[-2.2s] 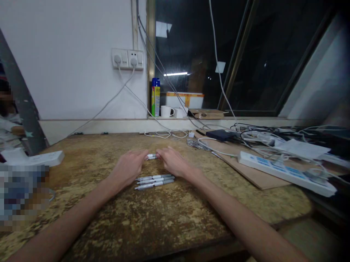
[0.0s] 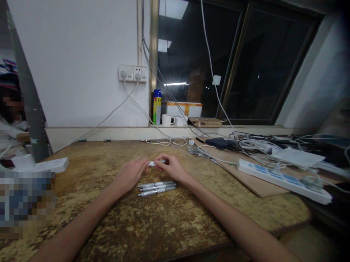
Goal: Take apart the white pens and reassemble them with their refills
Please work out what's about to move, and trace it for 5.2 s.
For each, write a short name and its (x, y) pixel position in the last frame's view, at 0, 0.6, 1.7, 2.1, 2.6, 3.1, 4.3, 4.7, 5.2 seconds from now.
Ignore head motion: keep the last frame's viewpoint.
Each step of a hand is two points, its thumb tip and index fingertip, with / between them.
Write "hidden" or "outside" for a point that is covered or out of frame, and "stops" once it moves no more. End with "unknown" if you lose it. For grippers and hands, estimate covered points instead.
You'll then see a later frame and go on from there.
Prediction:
white pen with grey grip: (151, 163) (148, 160) (137, 156) (139, 159) stops
thin black pen refill: hidden (154, 158) (157, 152) (156, 151) (156, 155) stops
left hand: (148, 164)/(147, 171) (149, 162)/(155, 158) (140, 157)/(143, 153) (142, 161)/(145, 157) stops
right hand: (155, 162)/(154, 164) (161, 158)/(158, 156) (166, 150)/(165, 156) (166, 153)/(166, 152) (165, 156)/(165, 154) (166, 154)/(165, 156) (170, 149)/(168, 156) (167, 153)/(166, 156) (167, 154)/(166, 153)

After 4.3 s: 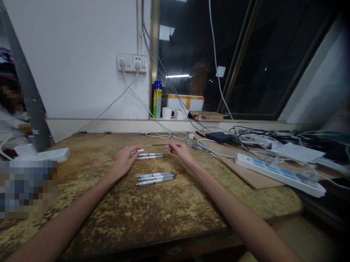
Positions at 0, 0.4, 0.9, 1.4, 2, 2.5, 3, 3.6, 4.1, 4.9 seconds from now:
thin black pen refill: (157, 145) (156, 145) (157, 146) (157, 146) (157, 146) (156, 147) (154, 150) (154, 148) (151, 148) (151, 149)
right hand: (168, 142)/(166, 148) (165, 145)/(164, 149) (165, 147)/(164, 145) (167, 142)/(165, 148) (167, 142)/(166, 150) (166, 142)/(164, 149) (159, 148)/(158, 153) (165, 143)/(161, 146) (165, 142)/(163, 141) (165, 144)/(163, 143)

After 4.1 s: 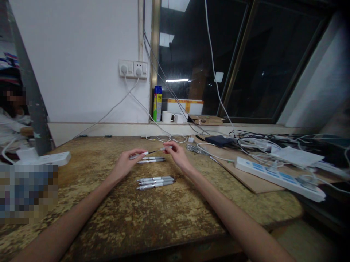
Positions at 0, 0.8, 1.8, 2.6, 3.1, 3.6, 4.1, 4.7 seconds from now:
white pen with grey grip: (143, 154) (144, 154) (149, 158) (149, 158) (149, 158) (149, 159) (145, 156) (149, 154)
left hand: (146, 154)/(148, 153) (146, 155)/(147, 153) (150, 159)/(152, 158) (152, 159)/(152, 157) (152, 159)/(152, 158) (152, 160)/(152, 159) (150, 156)/(145, 151) (153, 156)/(153, 155)
right hand: (166, 146)/(163, 145) (166, 148)/(164, 146) (156, 155)/(155, 153) (158, 153)/(154, 154) (158, 155)/(153, 153) (158, 154)/(154, 155) (156, 153)/(152, 155) (150, 146)/(147, 147)

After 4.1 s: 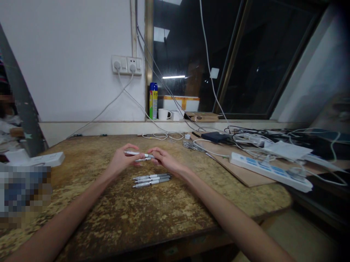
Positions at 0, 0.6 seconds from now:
left hand: (145, 155)/(140, 150) (148, 154)/(148, 154)
right hand: (151, 152)/(148, 153) (145, 145)/(142, 146)

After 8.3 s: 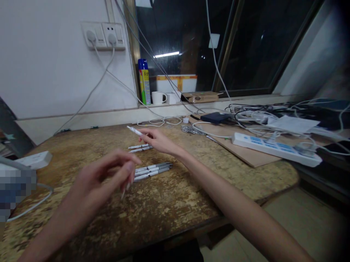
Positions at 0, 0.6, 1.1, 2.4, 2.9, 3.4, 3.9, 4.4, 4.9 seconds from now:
white pen with grey grip: (139, 134) (141, 147) (146, 164) stops
left hand: (128, 170)/(133, 170) (137, 149)/(138, 148) (139, 167)/(141, 167) (142, 148)/(143, 146) (140, 151)/(141, 153) (142, 148)/(145, 149) (143, 150)/(146, 150) (143, 150)/(146, 153) (142, 150)/(145, 154)
right hand: (139, 137)/(136, 138) (150, 150)/(150, 152) (155, 164)/(155, 163) (151, 145)/(150, 146) (151, 148)/(153, 153) (149, 149)/(149, 148) (148, 148)/(150, 154) (148, 151)/(148, 149) (147, 152)/(146, 147)

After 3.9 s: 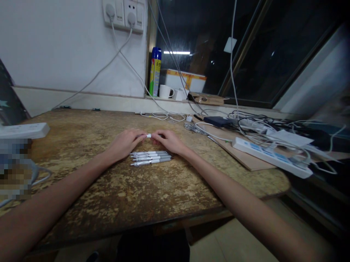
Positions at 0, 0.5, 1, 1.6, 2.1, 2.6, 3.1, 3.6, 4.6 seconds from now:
white pen with grey grip: (149, 135) (149, 136) (149, 135) (147, 133) (143, 133) (138, 131) (140, 132) (136, 129) (136, 129)
left hand: (147, 136)/(149, 138) (147, 136)/(148, 140) (146, 136)/(148, 141) (145, 133)/(145, 141) (143, 135)/(151, 132) (139, 133)/(145, 132) (141, 134)/(148, 133) (138, 131)/(142, 129) (138, 131)/(142, 129)
right hand: (152, 135)/(153, 142) (151, 138)/(152, 136) (151, 139)/(150, 134) (154, 135)/(154, 130) (155, 132)/(156, 130) (159, 130)/(158, 128) (155, 130)/(153, 137) (161, 125)/(160, 133) (163, 124)/(160, 131)

